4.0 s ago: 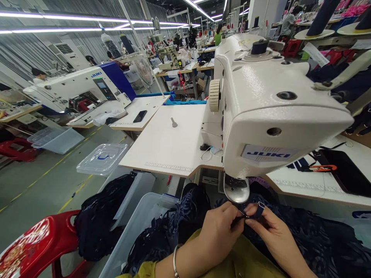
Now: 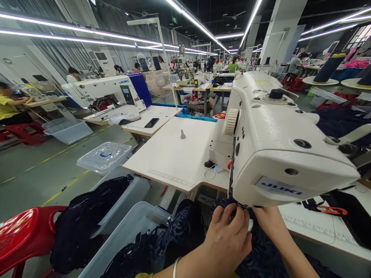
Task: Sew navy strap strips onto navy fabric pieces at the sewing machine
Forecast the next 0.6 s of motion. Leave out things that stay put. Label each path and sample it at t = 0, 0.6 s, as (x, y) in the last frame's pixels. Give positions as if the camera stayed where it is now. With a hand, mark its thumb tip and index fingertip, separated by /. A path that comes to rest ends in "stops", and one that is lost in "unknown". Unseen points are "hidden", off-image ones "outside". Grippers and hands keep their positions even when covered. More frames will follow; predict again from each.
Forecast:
navy lace fabric piece with strap: (259, 241) (250, 254)
left hand: (250, 232)/(249, 212) (238, 229)/(245, 227)
right hand: (249, 196)/(241, 191) (262, 260)/(255, 255)

